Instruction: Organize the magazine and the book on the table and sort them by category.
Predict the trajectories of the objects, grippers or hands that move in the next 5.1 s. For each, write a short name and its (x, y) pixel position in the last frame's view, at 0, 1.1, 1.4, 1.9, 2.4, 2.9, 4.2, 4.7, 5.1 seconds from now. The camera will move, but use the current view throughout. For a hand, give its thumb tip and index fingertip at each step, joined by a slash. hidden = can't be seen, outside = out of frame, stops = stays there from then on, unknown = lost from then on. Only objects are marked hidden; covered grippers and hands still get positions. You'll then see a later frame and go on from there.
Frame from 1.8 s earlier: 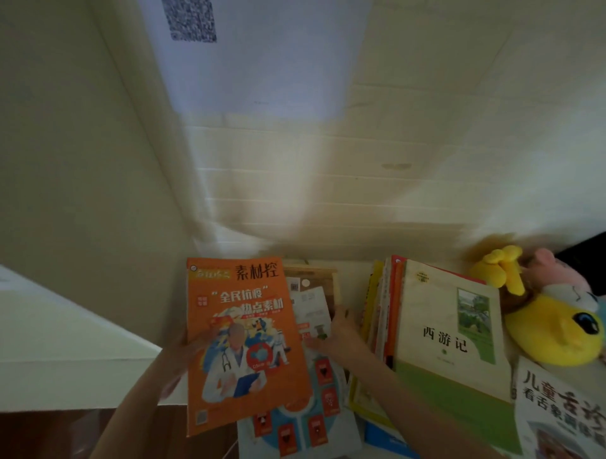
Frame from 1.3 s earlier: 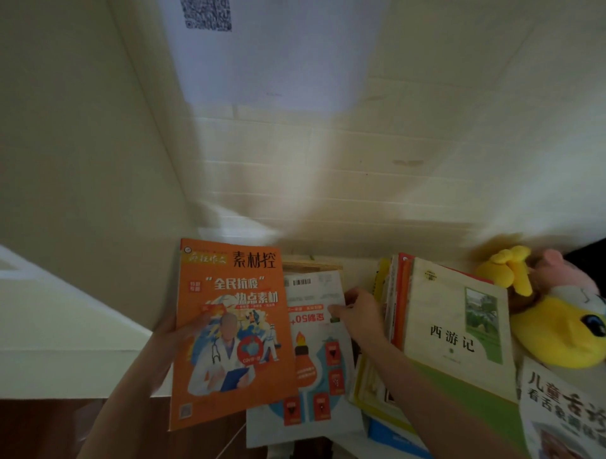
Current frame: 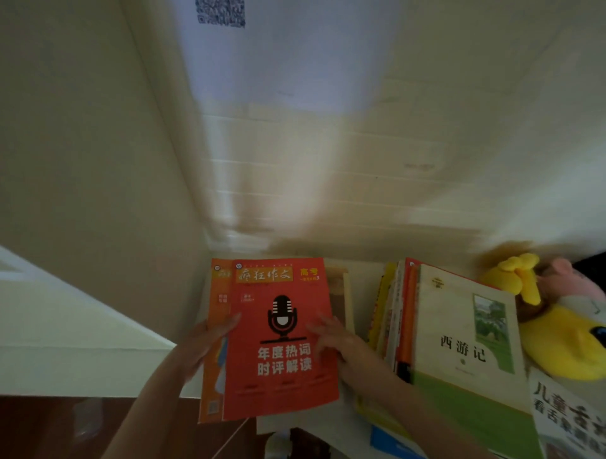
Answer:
orange magazine with doctor illustration: (216, 341) (187, 302) (184, 285) hidden hidden hidden hidden hidden hidden
red magazine with microphone cover: (280, 336) (239, 327) (238, 329) (253, 336) (239, 336) (247, 292) (235, 293) (233, 289) (270, 262)
brown book with portrait cover: (336, 303) (316, 319) (326, 296) (340, 307) (314, 331) (321, 339) (295, 338) (280, 330) (275, 339)
pale yellow book: hidden (331, 257) (341, 236) (281, 318) (261, 340) (282, 319) (249, 321) (239, 327) (266, 272)
left hand: (250, 319)/(252, 321) (222, 311)/(219, 300) (222, 314)/(220, 302) (263, 312)/(258, 311) (254, 306)/(256, 314) (237, 299)/(251, 320) (253, 306)/(257, 309) (243, 292)/(259, 305) (221, 294)/(258, 307)
right hand: (316, 356)/(308, 358) (314, 316)/(341, 299) (331, 279)/(351, 254) (360, 295)/(356, 277) (334, 319)/(330, 303) (329, 327)/(305, 312) (325, 322)/(331, 292) (297, 317)/(328, 287) (292, 321)/(309, 285)

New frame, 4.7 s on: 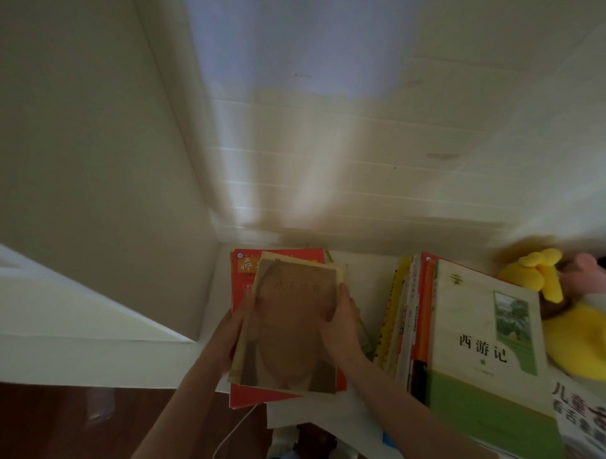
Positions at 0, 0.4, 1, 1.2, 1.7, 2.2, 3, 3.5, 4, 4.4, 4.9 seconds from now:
red magazine with microphone cover: (243, 284) (281, 256) (301, 224) (327, 273) (331, 255) (306, 198) (251, 245) (255, 236) (262, 254) stops
brown book with portrait cover: (292, 326) (287, 335) (290, 315) (312, 313) (315, 306) (297, 295) (255, 328) (251, 319) (265, 329) (250, 312) (240, 326)
pale yellow book: (249, 322) (277, 266) (294, 244) (315, 290) (321, 273) (301, 219) (251, 256) (252, 248) (264, 264) (261, 267) (238, 270)
orange and white textbook: (308, 409) (308, 409) (308, 409) (308, 409) (308, 409) (308, 409) (330, 360) (330, 356) (363, 256) (303, 346) (298, 335)
left hand: (254, 287)/(269, 299) (232, 288)/(269, 302) (282, 313)/(266, 288) (297, 320)/(276, 288) (308, 316)/(277, 272) (285, 272)/(260, 260) (236, 299)/(224, 295) (227, 287)/(220, 288) (244, 307)/(235, 299) (228, 294)/(256, 305) (255, 306)/(221, 275)
right hand: (308, 312)/(339, 282) (303, 316)/(321, 280) (327, 312)/(330, 278) (341, 321)/(350, 289) (338, 319)/(346, 285) (324, 302)/(334, 265) (335, 331)/(349, 323) (322, 317)/(329, 315) (338, 266)/(338, 256) (329, 373)/(311, 367) (332, 324)/(335, 314)

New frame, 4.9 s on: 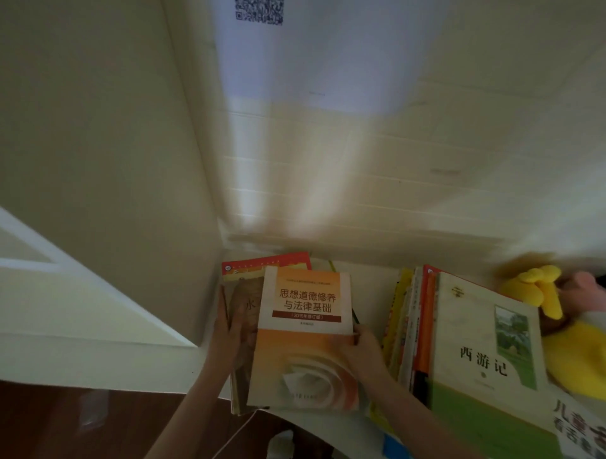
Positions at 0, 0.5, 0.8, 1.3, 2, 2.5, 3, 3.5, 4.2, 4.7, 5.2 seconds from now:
red magazine with microphone cover: (267, 262) (250, 266) (252, 266) (278, 258) (264, 261) (265, 261) (269, 260) (269, 261) (275, 263) (273, 263) (269, 264)
brown book with portrait cover: (243, 331) (263, 346) (265, 346) (262, 332) (289, 333) (272, 341) (273, 338) (274, 340) (274, 338) (263, 340) (257, 342)
pale yellow book: (243, 275) (252, 275) (250, 277) (242, 281) (231, 285) hidden hidden hidden hidden hidden hidden
orange and white textbook: (305, 339) (340, 308) (348, 302) (338, 320) (285, 267) (261, 272) (268, 269) (271, 270) (275, 271) (268, 272) (263, 273)
yellow-green Chinese history book: (334, 294) (334, 294) (334, 294) (334, 294) (334, 294) (334, 294) (334, 294) (334, 294) (334, 294) (344, 328) (352, 320)
left hand: (258, 313)/(226, 281) (234, 328)/(238, 300) (229, 332)/(238, 303) (239, 289)/(238, 269) (254, 304)/(227, 288) (230, 305)/(241, 312) (244, 299)/(225, 291) (247, 292)/(227, 279) (251, 319)/(233, 304) (238, 321)/(228, 306) (233, 317)/(222, 305)
right hand: (334, 332)/(337, 322) (372, 298)/(374, 283) (375, 283)/(377, 268) (354, 296)/(355, 283) (313, 323)/(319, 308) (310, 327)/(311, 303) (310, 340)/(327, 295) (289, 336)/(300, 295) (270, 395)/(298, 317) (322, 333)/(341, 332) (336, 310)/(347, 297)

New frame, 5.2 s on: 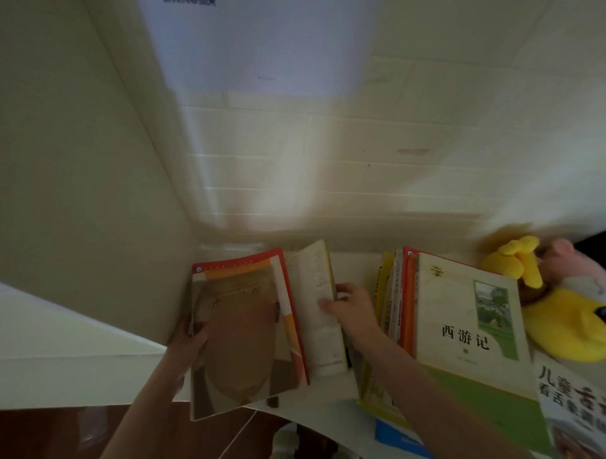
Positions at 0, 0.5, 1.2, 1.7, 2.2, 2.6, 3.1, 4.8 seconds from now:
red magazine with microphone cover: (241, 261) (237, 263) (229, 265) stops
brown book with portrait cover: (241, 341) (245, 336) (212, 299) stops
yellow-green Chinese history book: (315, 312) (328, 277) (290, 322) (290, 243) (257, 332) (276, 313) (313, 337) (331, 321)
beige book with dark brown corners: hidden (347, 375) (232, 341) (251, 336) (223, 291) (213, 320) (275, 327) (245, 301)
left hand: (214, 318)/(204, 307) (235, 318)/(221, 310) (241, 302)/(255, 308) (224, 302)/(237, 310) (230, 304)/(245, 312) (217, 284)/(225, 296) (308, 354)/(297, 317) (215, 313)/(217, 302)
right hand: (319, 301)/(330, 287) (363, 266)/(361, 245) (329, 317)/(325, 308) (346, 282)/(359, 265) (319, 308)/(318, 298) (319, 312)/(324, 293) (332, 309)/(331, 294) (364, 282)/(366, 268)

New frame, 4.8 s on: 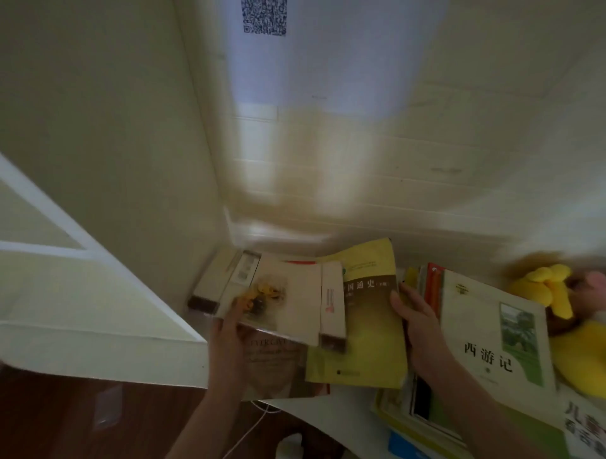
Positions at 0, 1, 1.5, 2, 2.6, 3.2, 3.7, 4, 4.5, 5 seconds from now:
red magazine with microphone cover: (275, 257) (275, 257) (273, 263) (273, 260) (282, 259) (278, 263) (262, 260) (259, 260) (269, 257) (279, 253)
yellow-green Chinese history book: (360, 320) (307, 348) (279, 342) (280, 340) (278, 337) (275, 337) (248, 316) (247, 310) (272, 401) hidden
beige book with dark brown corners: (275, 298) (253, 338) hidden hidden hidden hidden hidden hidden hidden hidden
green psychology book with orange flower: (347, 316) (347, 316) (347, 316) (347, 316) (342, 320) (358, 296) (297, 329) (299, 331) (282, 332) (282, 334)
left hand: (247, 306)/(249, 296) (255, 303)/(257, 303) (247, 305)/(247, 300) (254, 308)/(245, 292) (257, 301)/(244, 298) (256, 300)/(240, 304) (234, 288)/(249, 295) (253, 288)/(253, 297) (260, 320)/(250, 298) (261, 311)/(252, 293)
right hand: (389, 291)/(390, 279) (341, 318)/(343, 317) (317, 322)/(318, 305) (319, 322)/(321, 305) (331, 316)/(367, 313) (348, 288)/(362, 280) (349, 324)/(327, 308) (349, 312)/(341, 304) (305, 312)/(315, 279) (305, 313)/(312, 287)

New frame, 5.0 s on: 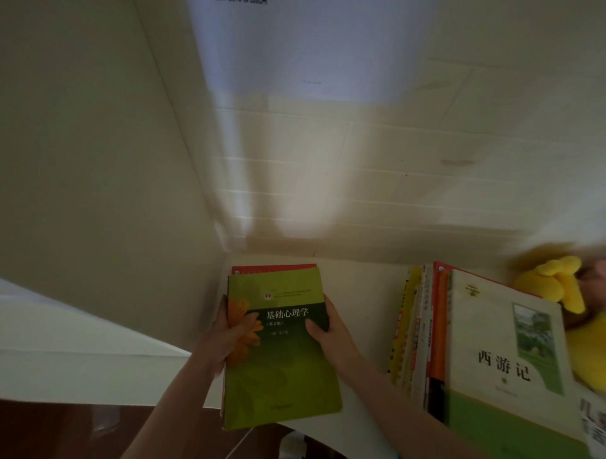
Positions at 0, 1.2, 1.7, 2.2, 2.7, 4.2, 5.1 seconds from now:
red magazine with microphone cover: (273, 268) (310, 259) hidden hidden hidden hidden hidden
green psychology book with orange flower: (280, 345) (314, 330) (312, 326) (315, 325) (309, 325) (323, 306) (323, 306)
book stack with Journey to the West cover: (505, 378) (505, 378) (505, 378) (505, 378) (505, 378) (506, 385) (485, 378)
left hand: (256, 320)/(246, 300) (256, 308)/(269, 316) (270, 311)/(274, 313) (267, 313)/(276, 315) (260, 287)/(271, 281) (485, 358)/(479, 310) (498, 360)/(403, 316)
right hand: (304, 321)/(310, 292) (269, 454)/(273, 346) (266, 400)/(277, 328) (269, 389)/(275, 328) (347, 301)/(372, 312) (540, 358)/(566, 332) (541, 351)/(526, 346)

